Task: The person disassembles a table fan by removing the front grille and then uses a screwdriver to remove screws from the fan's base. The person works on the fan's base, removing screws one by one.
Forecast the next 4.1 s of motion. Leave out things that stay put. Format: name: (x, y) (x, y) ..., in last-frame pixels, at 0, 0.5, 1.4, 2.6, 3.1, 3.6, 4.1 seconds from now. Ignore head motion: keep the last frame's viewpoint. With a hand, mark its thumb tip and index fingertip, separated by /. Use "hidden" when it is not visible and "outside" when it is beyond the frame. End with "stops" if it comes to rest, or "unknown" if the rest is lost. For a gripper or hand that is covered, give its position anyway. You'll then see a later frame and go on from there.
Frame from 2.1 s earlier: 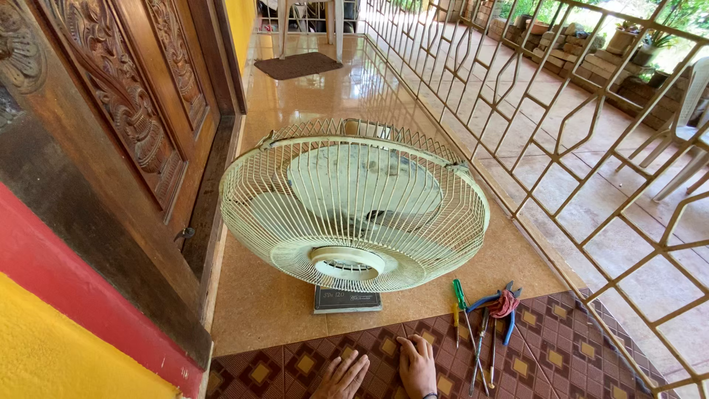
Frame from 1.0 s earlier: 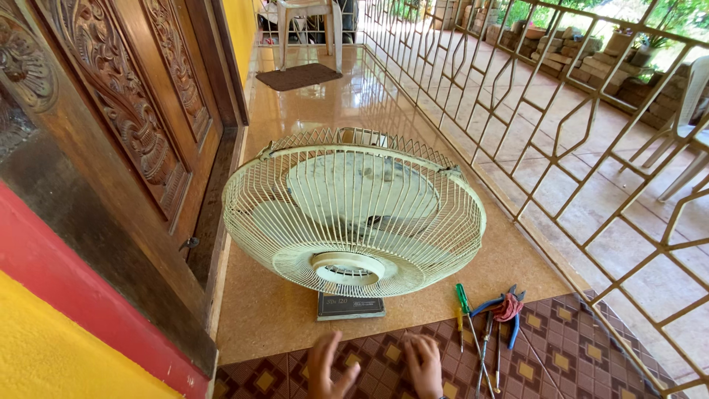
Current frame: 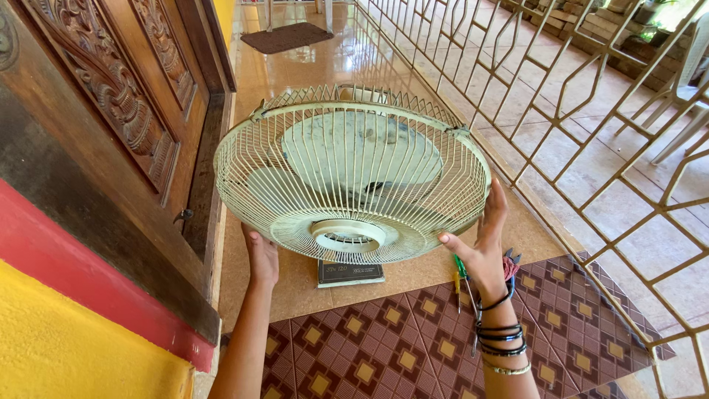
cream table fan: (354, 188) (354, 189) (384, 192) (384, 224) (384, 222) (389, 218) (389, 218)
round wire front grille: (351, 195) (351, 195) (403, 194) (405, 224) stops
left hand: (250, 236)/(244, 210) (248, 229)/(244, 206) (319, 138)/(300, 124) (361, 141)/(355, 139) (305, 202)/(305, 194) (311, 190)/(314, 187) (398, 124)/(400, 119)
right hand: (437, 238)/(496, 179) (432, 241)/(486, 172) (470, 273)/(495, 253) (447, 291)/(452, 291) (411, 268)/(430, 253) (376, 252)/(383, 231) (377, 256)/(380, 233)

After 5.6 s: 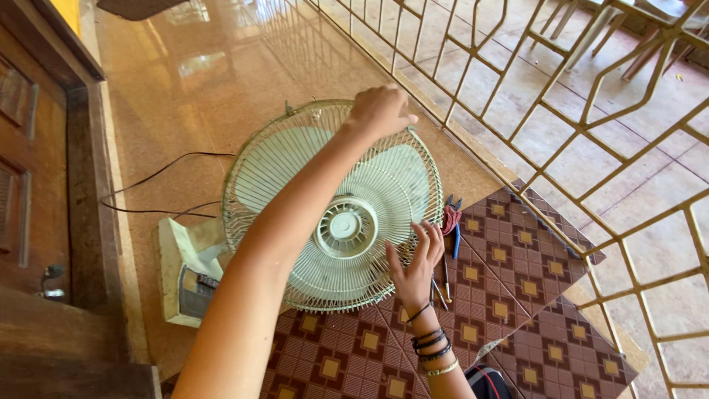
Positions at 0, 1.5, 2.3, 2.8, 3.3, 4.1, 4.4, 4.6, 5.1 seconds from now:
left hand: (415, 122)/(399, 113) (438, 218)/(439, 191) (446, 193)/(450, 188) (249, 198)/(235, 189) (279, 284)/(277, 277) (283, 287)/(279, 285) (285, 285)/(273, 275) (265, 278)/(249, 265) (256, 233)/(234, 225)
right hand: (388, 244)/(413, 226) (385, 254)/(419, 225) (415, 265)/(432, 244) (370, 296)/(415, 261) (386, 288)/(421, 261) (386, 287)/(420, 258) (387, 288)/(422, 259) (390, 293)/(421, 261) (418, 273)/(435, 257)

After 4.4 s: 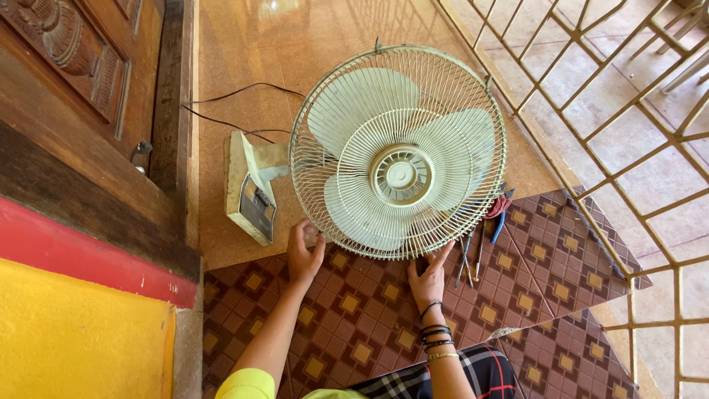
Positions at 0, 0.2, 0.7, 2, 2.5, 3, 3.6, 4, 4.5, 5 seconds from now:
round wire front grille: (400, 164) (400, 164) (397, 168) (406, 164) (427, 157) (518, 182) (613, 191) (620, 180) (648, 201) (654, 200)
left hand: (322, 231)/(311, 220) (308, 218)/(296, 203) (311, 174)/(292, 162) (320, 125)/(294, 130) (326, 123)/(298, 124) (437, 99)/(405, 83) (544, 232)/(479, 171) (544, 219)/(506, 154) (568, 216)/(550, 147) (574, 209)/(556, 147)
right hand: (413, 263)/(456, 244) (415, 267)/(456, 244) (449, 255)/(468, 246) (483, 216)/(484, 214) (511, 221)/(523, 216) (590, 278)/(576, 247) (609, 295)/(592, 265) (618, 308)/(584, 291) (621, 302)/(609, 275) (560, 284)/(559, 285)

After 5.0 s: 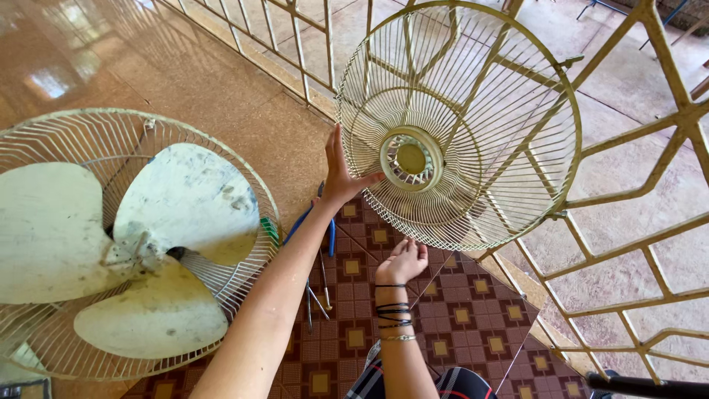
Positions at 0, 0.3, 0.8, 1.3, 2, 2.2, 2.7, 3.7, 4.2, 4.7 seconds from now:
cream table fan: (131, 255) (131, 255) (131, 255) (131, 255) (131, 255) (131, 255) (131, 255) (125, 259) (93, 257) (26, 243)
left hand: (381, 178)/(339, 127) (376, 182)/(335, 133) (344, 239)/(339, 225) (270, 318)/(269, 313) (233, 316)/(227, 299) (237, 321)/(221, 301) (236, 322)/(223, 301) (33, 327)/(25, 313) outside/(2, 378) outside/(11, 373)
right hand: (417, 243)/(420, 243) (389, 238)/(398, 234) (356, 236)/(364, 228) (335, 242)/(344, 235) (340, 232)/(357, 216) (319, 237)/(338, 223) (239, 301)/(252, 271) (227, 326)/(238, 297) (234, 314)/(240, 300) (184, 265)/(187, 250)

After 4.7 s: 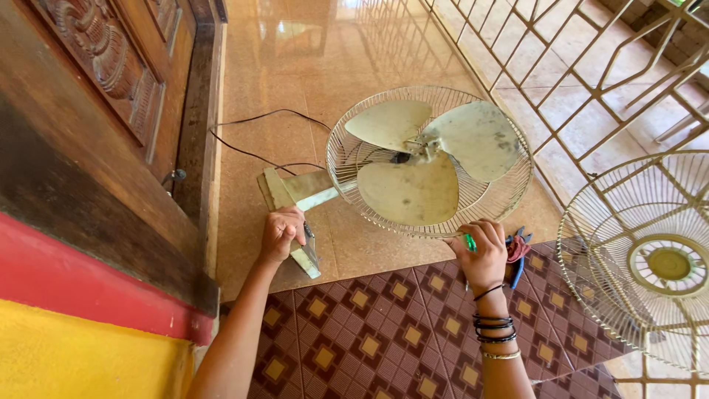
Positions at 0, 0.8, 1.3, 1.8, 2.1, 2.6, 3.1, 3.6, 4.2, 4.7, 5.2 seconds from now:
cream table fan: (405, 168) (395, 158) (407, 153) (414, 147) (411, 139) stops
long screwdriver with dark brown handle: (486, 293) (486, 293) (486, 293) (486, 293) (486, 293) (486, 293) (486, 293) (489, 289) (491, 284) (461, 314) (462, 305)
left hand: (289, 228)/(299, 241) (298, 163)/(313, 200) (286, 164)/(310, 196) (335, 177)/(353, 203) (349, 171)/(363, 198) (433, 290)/(425, 286) (442, 289)/(437, 286) (444, 290)/(438, 288) (446, 292)/(435, 293) (410, 298)/(402, 299) (404, 316)/(393, 312)
right hand: (449, 237)/(462, 229) (455, 170)/(465, 157) (380, 265)/(398, 232) (442, 232)/(465, 208) (444, 228)/(467, 210) (446, 255)/(461, 247) (459, 281)/(460, 276) (471, 290)/(482, 278) (480, 285)/(491, 278) (466, 303)/(463, 302) (465, 305)/(460, 299)

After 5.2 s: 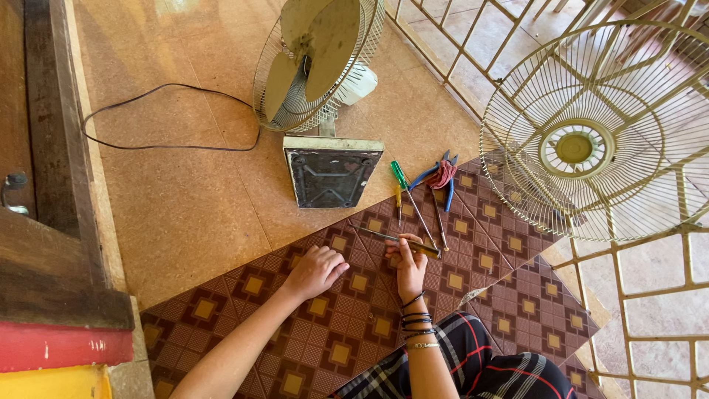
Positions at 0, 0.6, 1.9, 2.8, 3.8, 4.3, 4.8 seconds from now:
cream table fan: (317, 86) (317, 86) (317, 86) (313, 90) (313, 78) (319, 71) (318, 75)
long screwdriver with dark brown handle: (401, 242) (374, 240) (320, 206) (333, 128) (326, 192) (316, 206) (315, 206)
left hand: (349, 267)/(340, 266) (322, 223)/(329, 218) (308, 181)/(303, 181) (310, 144)/(309, 132) (308, 149)/(318, 148) (304, 157)/(316, 158) (307, 160)/(317, 161)
right hand: (405, 241)/(400, 237) (395, 237)/(385, 240) (325, 232)/(338, 225) (342, 164)/(345, 157) (323, 223)/(328, 214) (313, 229)/(322, 222) (315, 225)/(318, 221)

